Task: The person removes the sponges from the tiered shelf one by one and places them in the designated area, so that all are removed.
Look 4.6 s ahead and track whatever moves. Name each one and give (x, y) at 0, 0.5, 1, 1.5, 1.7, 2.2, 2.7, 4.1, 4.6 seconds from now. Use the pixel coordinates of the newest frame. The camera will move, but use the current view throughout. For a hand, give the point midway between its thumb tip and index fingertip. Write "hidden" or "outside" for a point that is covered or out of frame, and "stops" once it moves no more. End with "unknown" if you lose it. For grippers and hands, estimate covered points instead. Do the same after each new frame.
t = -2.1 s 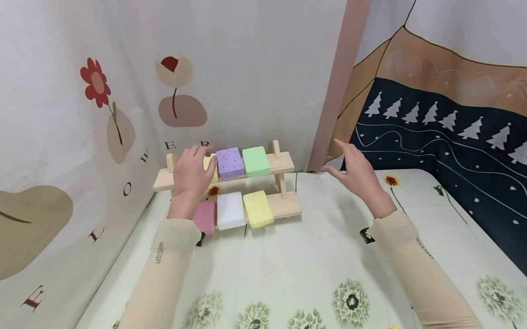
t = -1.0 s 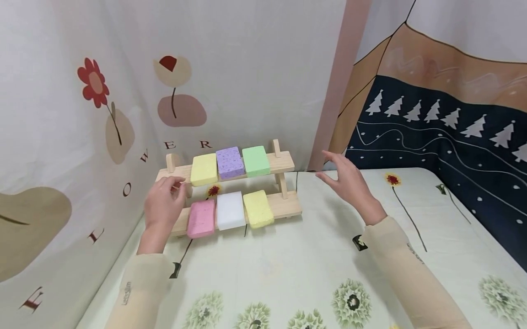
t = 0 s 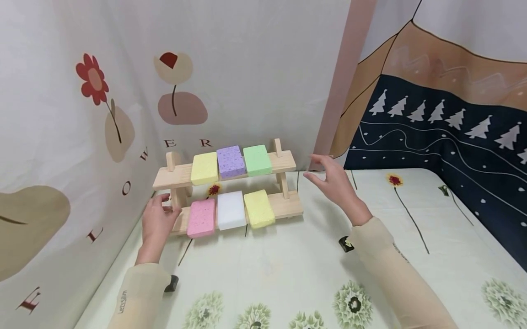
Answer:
green sponge: (258, 160) (258, 160) (257, 160) (257, 157) (257, 157) (258, 156) (259, 156) (305, 148) (323, 156)
right hand: (300, 165) (266, 159) (251, 160) (252, 161) (254, 161) (255, 160) (257, 159) (315, 150) (334, 155)

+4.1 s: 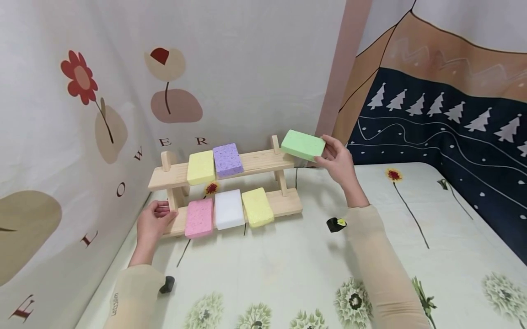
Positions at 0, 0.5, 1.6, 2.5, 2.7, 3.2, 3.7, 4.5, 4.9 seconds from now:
green sponge: (303, 145) (321, 153) (330, 176) (331, 185) stops
right hand: (313, 146) (332, 152) (339, 172) (338, 180) (337, 180) (338, 180) (336, 179) (336, 174) (335, 166)

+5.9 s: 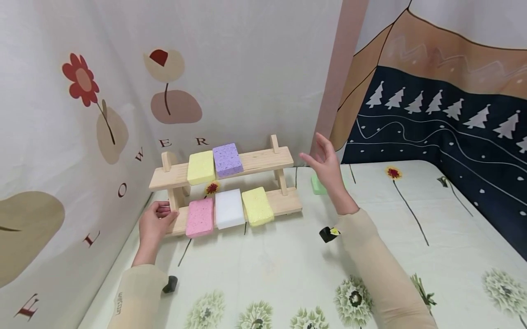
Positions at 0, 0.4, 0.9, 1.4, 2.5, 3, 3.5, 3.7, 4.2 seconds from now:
purple sponge: (227, 160) (227, 160) (227, 160) (227, 160) (226, 159) (232, 157) (240, 161) (245, 163) (254, 164)
right hand: (302, 144) (277, 141) (251, 147) (230, 154) (219, 162) (228, 158) (239, 164) (245, 166) (258, 165)

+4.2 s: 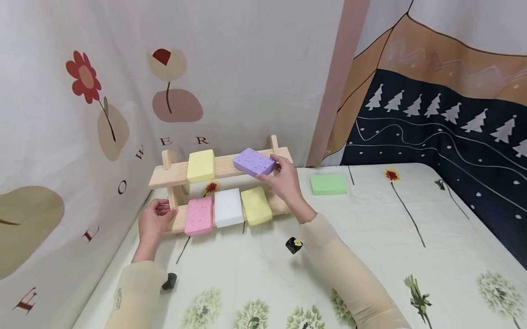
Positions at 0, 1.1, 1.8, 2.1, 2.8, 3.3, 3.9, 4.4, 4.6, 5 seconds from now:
purple sponge: (254, 164) (266, 167) (280, 171) (288, 172) (305, 172) (316, 173) (327, 180) (331, 187) (332, 191) (331, 198)
right hand: (257, 165) (276, 169) (290, 172) (298, 174) (316, 174) (328, 177) (338, 181) (343, 188) (343, 191) (341, 196)

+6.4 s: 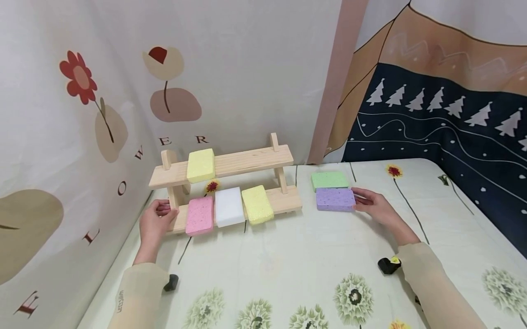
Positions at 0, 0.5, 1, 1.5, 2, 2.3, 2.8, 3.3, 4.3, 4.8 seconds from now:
right hand: (345, 197) (346, 197) (346, 197) (345, 196) (344, 196) (344, 196) (345, 196) (347, 192) (341, 184) (331, 183)

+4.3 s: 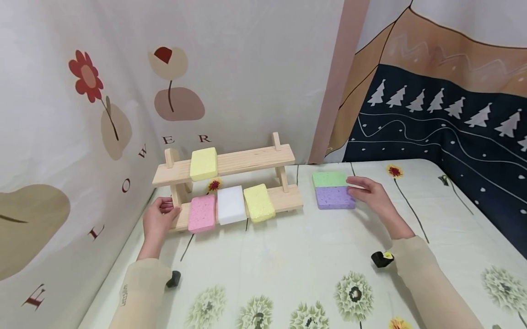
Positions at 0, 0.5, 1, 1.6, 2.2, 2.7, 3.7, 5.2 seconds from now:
right hand: (342, 183) (332, 182) (316, 182) (296, 182) (268, 180) (243, 180) (213, 170) (216, 167)

